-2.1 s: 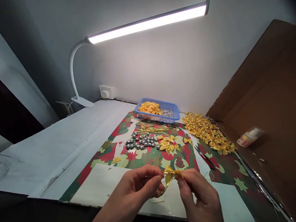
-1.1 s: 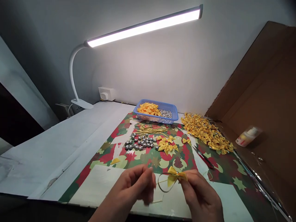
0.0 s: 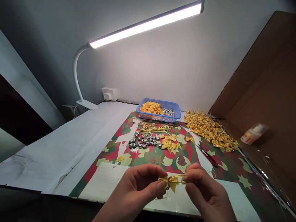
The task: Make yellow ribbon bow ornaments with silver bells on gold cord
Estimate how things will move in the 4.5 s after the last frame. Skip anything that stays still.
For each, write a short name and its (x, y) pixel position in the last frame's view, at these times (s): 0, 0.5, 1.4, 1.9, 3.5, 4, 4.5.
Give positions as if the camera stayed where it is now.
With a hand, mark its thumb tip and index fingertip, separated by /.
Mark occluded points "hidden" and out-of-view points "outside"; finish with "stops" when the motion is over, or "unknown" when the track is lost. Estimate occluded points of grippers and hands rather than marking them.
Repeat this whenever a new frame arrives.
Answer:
yellow bow ornament with bell and gold loop: (170, 182) (173, 183) (171, 187) (171, 187) (237, 141) hidden hidden
needle with pale yellow thread: hidden hidden hidden hidden (196, 170) (195, 171) (186, 175)
left hand: (173, 181)/(169, 181) (175, 182)/(172, 181) (171, 184)/(170, 180) (173, 188)/(172, 178) unknown
right hand: (188, 180)/(183, 183) (185, 180)/(182, 180) (187, 182)/(181, 170) (189, 190)/(186, 180) (237, 138)/(239, 137) (250, 143)/(251, 141) (228, 178)/(219, 171)

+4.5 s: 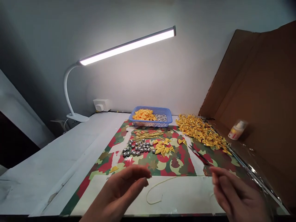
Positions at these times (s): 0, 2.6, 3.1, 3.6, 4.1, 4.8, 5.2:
needle with pale yellow thread: (178, 178) (169, 189) (149, 208) (156, 196) (153, 194) (151, 192) (154, 193)
right hand: (213, 174)/(207, 169) (168, 198)/(166, 208) (151, 216)/(145, 208) (159, 206)/(153, 209) (160, 187)/(151, 192) (157, 193)/(148, 196) (160, 189)/(152, 193)

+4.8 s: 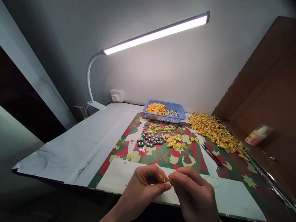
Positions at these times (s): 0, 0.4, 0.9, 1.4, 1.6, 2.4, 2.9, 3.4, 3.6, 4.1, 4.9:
needle with pale yellow thread: (169, 179) (171, 180) (169, 176) (169, 178) (171, 178) (169, 178) (173, 179) (182, 178) (184, 179) (192, 179) (184, 177)
left hand: (173, 185)/(166, 191) (176, 193)/(179, 200) (170, 180)/(161, 186) (174, 193)/(174, 200) (175, 190)/(176, 199) (169, 181)/(154, 184) (168, 180)/(152, 180) (169, 189)/(155, 186) (170, 191)/(157, 187) unknown
right hand: (175, 181)/(167, 182) (177, 178)/(171, 180) (173, 180)/(168, 185) (175, 176)/(169, 178) (176, 175)/(171, 177) (176, 177)/(172, 181) (181, 180)/(178, 184) (190, 178)/(188, 182) (192, 178)/(190, 182) (204, 175)/(202, 184) (192, 176)/(190, 182)

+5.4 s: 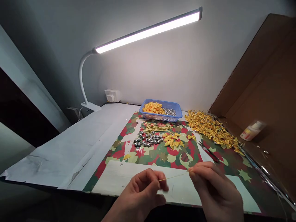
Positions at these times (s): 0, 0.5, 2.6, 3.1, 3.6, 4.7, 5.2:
needle with pale yellow thread: (179, 175) (173, 179) hidden hidden (225, 166) hidden hidden
small yellow ribbon bow: (191, 138) (191, 138) (191, 138) (193, 131) (197, 137) (166, 175) (170, 178)
left hand: (163, 179)/(156, 191) (168, 187)/(172, 197) (159, 143)/(151, 146) (195, 132)/(193, 130) (200, 139)/(197, 141) (165, 169)/(165, 170) (168, 176)/(165, 173)
right hand: (191, 172)/(189, 179) (173, 185)/(171, 192) unknown

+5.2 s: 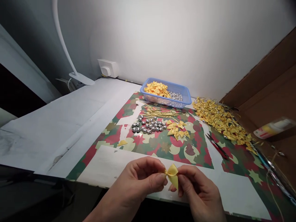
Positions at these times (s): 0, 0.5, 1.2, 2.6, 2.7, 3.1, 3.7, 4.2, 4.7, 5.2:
small yellow ribbon bow: (171, 176) (175, 176) (173, 177) (176, 183) (176, 183) (173, 181) (175, 185) (175, 185) (176, 185) (178, 187)
left hand: (170, 177)/(167, 173) (173, 175)/(173, 176) (174, 173)/(171, 176) (177, 180)/(175, 185) (175, 178)/(173, 183) (172, 175)/(171, 180) (176, 182)/(176, 188) (174, 180)/(177, 188) (174, 182)/(178, 190) (176, 183)/(175, 193)
right hand: (178, 172)/(174, 173) (179, 176)/(172, 175) (177, 175)/(170, 175) (177, 179)/(174, 184) (177, 179)/(174, 184) (178, 180)/(172, 183) (175, 181)/(171, 187) (176, 183)/(171, 184) (175, 184)/(170, 184) (176, 186)/(170, 185)

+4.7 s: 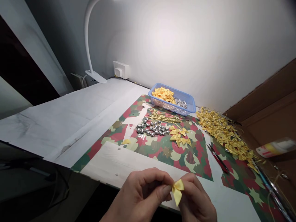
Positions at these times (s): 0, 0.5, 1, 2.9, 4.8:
small yellow ribbon bow: (177, 189) (179, 191) (178, 190) (151, 150) (171, 158)
left hand: (176, 185)/(179, 194) (179, 186)/(176, 196) (183, 190)/(179, 195) (149, 150)/(149, 149) (168, 149)/(170, 154)

